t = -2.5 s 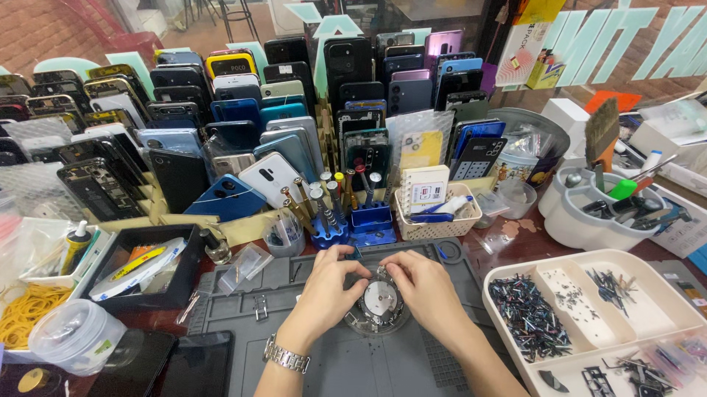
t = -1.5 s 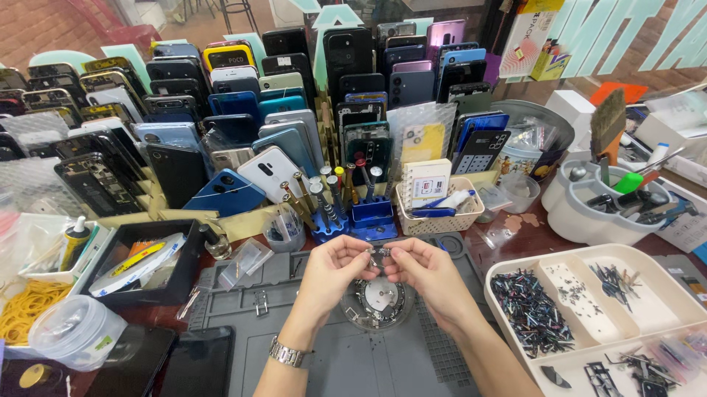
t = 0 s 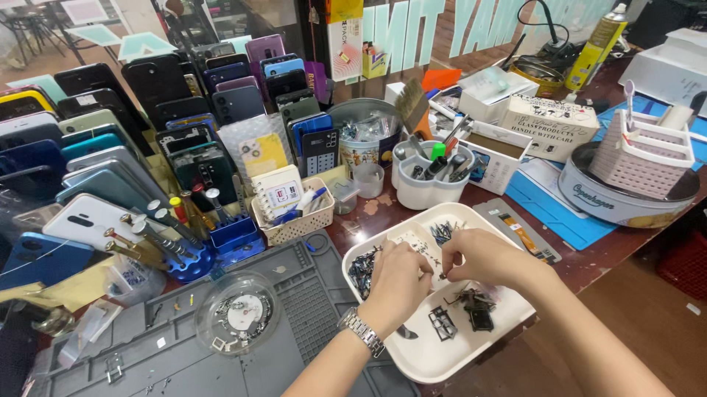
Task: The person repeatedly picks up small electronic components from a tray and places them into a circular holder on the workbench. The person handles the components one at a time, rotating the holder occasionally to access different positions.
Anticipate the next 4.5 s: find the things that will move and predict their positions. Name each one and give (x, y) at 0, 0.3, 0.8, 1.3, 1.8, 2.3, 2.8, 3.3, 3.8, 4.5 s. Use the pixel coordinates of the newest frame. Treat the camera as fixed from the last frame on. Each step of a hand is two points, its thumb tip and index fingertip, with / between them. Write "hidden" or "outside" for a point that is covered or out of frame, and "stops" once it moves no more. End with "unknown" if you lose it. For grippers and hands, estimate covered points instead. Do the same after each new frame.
small dark and silver phone component: hidden hidden hidden (234, 299) (223, 275) (230, 273) stops
left hand: (428, 278)/(428, 276) (432, 280)/(431, 280) (309, 268)/(309, 265) (228, 311)/(225, 301) (214, 280)/(225, 270) (226, 281)/(234, 273) (224, 280)/(231, 271) (229, 289)/(230, 277) (225, 286)/(232, 280) (230, 282)/(238, 273)
right hand: (455, 279)/(453, 273) (451, 282)/(447, 281) (337, 277)/(343, 269) (248, 295)/(243, 289) (234, 277)/(229, 264) (236, 277)/(235, 271) (243, 267)/(238, 270) (237, 278)/(238, 273) stops

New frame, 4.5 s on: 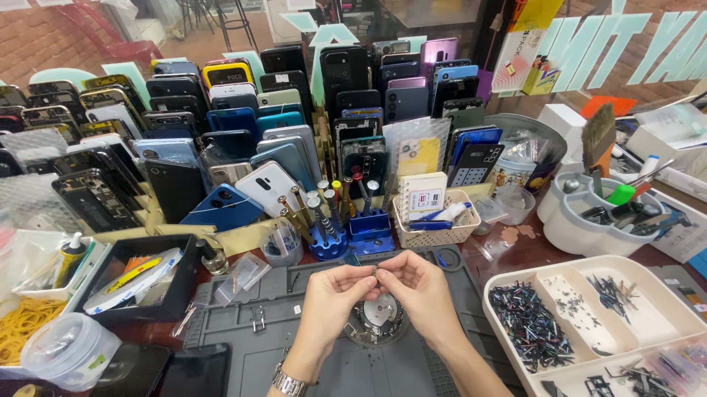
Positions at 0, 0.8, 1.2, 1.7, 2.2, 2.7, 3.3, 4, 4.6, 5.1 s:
small dark and silver phone component: (377, 272) (376, 272) (376, 267) (558, 295) (575, 305) stops
left hand: (372, 278)/(377, 270) (368, 272)/(378, 273) (366, 267)/(375, 264) (548, 294)/(551, 290) (567, 303)/(571, 295) (566, 306)/(568, 299) (571, 312)/(571, 304) (569, 306)/(572, 297) (570, 304)/(573, 302) (567, 300)/(569, 303)
right hand: (380, 275)/(381, 271) (385, 272)/(383, 272) (391, 263)/(387, 266) (570, 295)/(565, 295) (589, 317)/(583, 311) (583, 316)/(579, 308) (585, 308)/(579, 312) (584, 314)/(577, 304) (582, 311)/(578, 313) (589, 309)/(586, 307)

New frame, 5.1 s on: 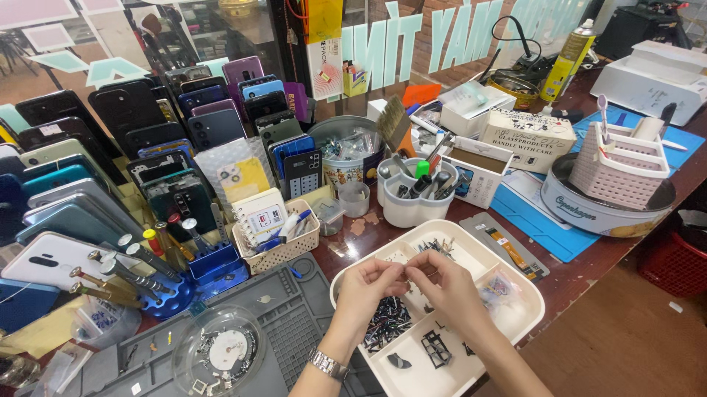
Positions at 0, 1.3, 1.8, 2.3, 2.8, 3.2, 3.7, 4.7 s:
small dark and silver phone component: (404, 270) (410, 272) (405, 271) (401, 264) (407, 262) (406, 260) (400, 255) (411, 262)
left hand: (396, 268)/(402, 270) (407, 280)/(406, 273) (399, 274)/(396, 266) (398, 267)/(397, 260) (405, 268)/(401, 263) (402, 262)/(400, 252) (397, 261)/(392, 251) (408, 268)/(404, 258)

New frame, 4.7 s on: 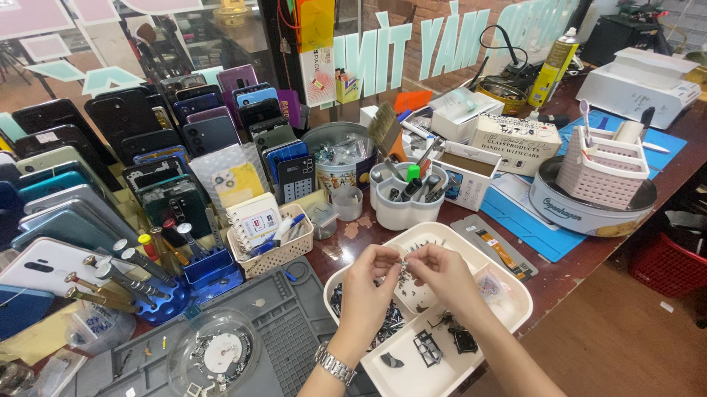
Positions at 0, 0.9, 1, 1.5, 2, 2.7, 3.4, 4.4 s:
left hand: (400, 268)/(395, 259) (403, 275)/(401, 262) (403, 275)/(401, 265) (401, 276)/(405, 269) (402, 274)/(402, 268) (396, 268)/(399, 270) (403, 272)/(404, 277) (401, 275)/(402, 276)

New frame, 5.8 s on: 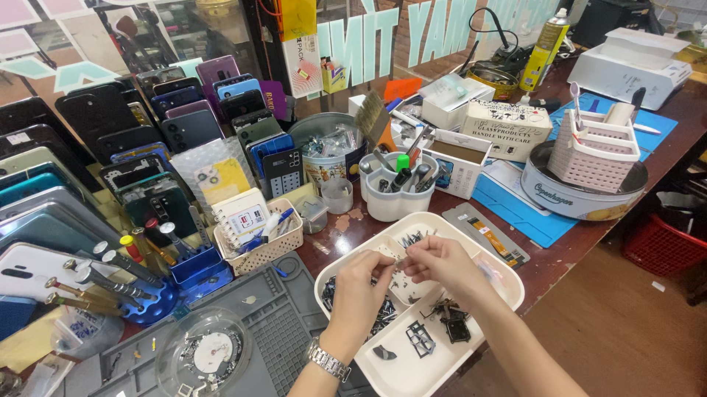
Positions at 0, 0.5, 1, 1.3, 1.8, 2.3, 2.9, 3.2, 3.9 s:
small dark and silver phone component: (399, 262) (393, 255) (404, 251) (408, 251) stops
left hand: (392, 268)/(390, 259) (390, 263)/(389, 260) (398, 258)/(403, 254) (399, 254)/(405, 256) (398, 252)/(404, 250) (406, 254)/(410, 252) (413, 255)/(414, 253) (405, 252)/(411, 254) (401, 253)/(409, 257)
right hand: (408, 248)/(406, 256) (402, 254)/(397, 245) (412, 252)/(409, 249) (413, 252)/(412, 247) (425, 242)/(418, 242) (419, 245)/(419, 250) stops

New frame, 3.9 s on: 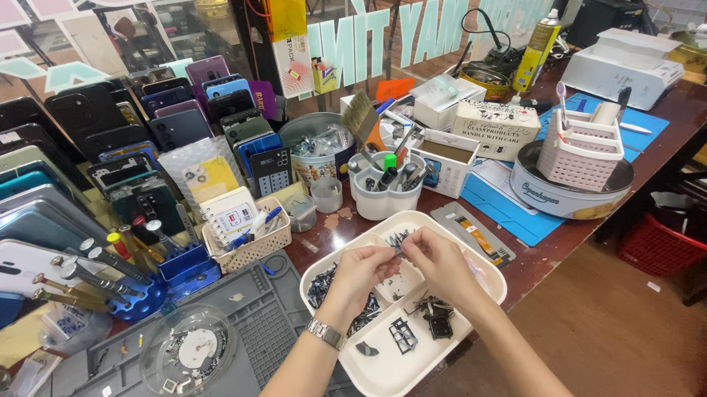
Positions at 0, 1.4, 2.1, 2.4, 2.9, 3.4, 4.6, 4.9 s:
small dark and silver phone component: (399, 250) (289, 278) (366, 305) (412, 305) (400, 268) hidden hidden hidden
left hand: (389, 251)/(397, 255) (281, 291)/(281, 280) (361, 318)/(356, 310) (409, 314)/(403, 308) (396, 275)/(387, 275) (402, 292)/(402, 291) (168, 346)/(166, 331) (162, 346)/(162, 333)
right hand: (404, 247)/(404, 249) (297, 278)/(301, 269) (372, 306)/(372, 300) (419, 308)/(418, 302) (404, 270)/(407, 265) (416, 284)/(409, 282) (199, 335)/(197, 322) (191, 329)/(196, 321)

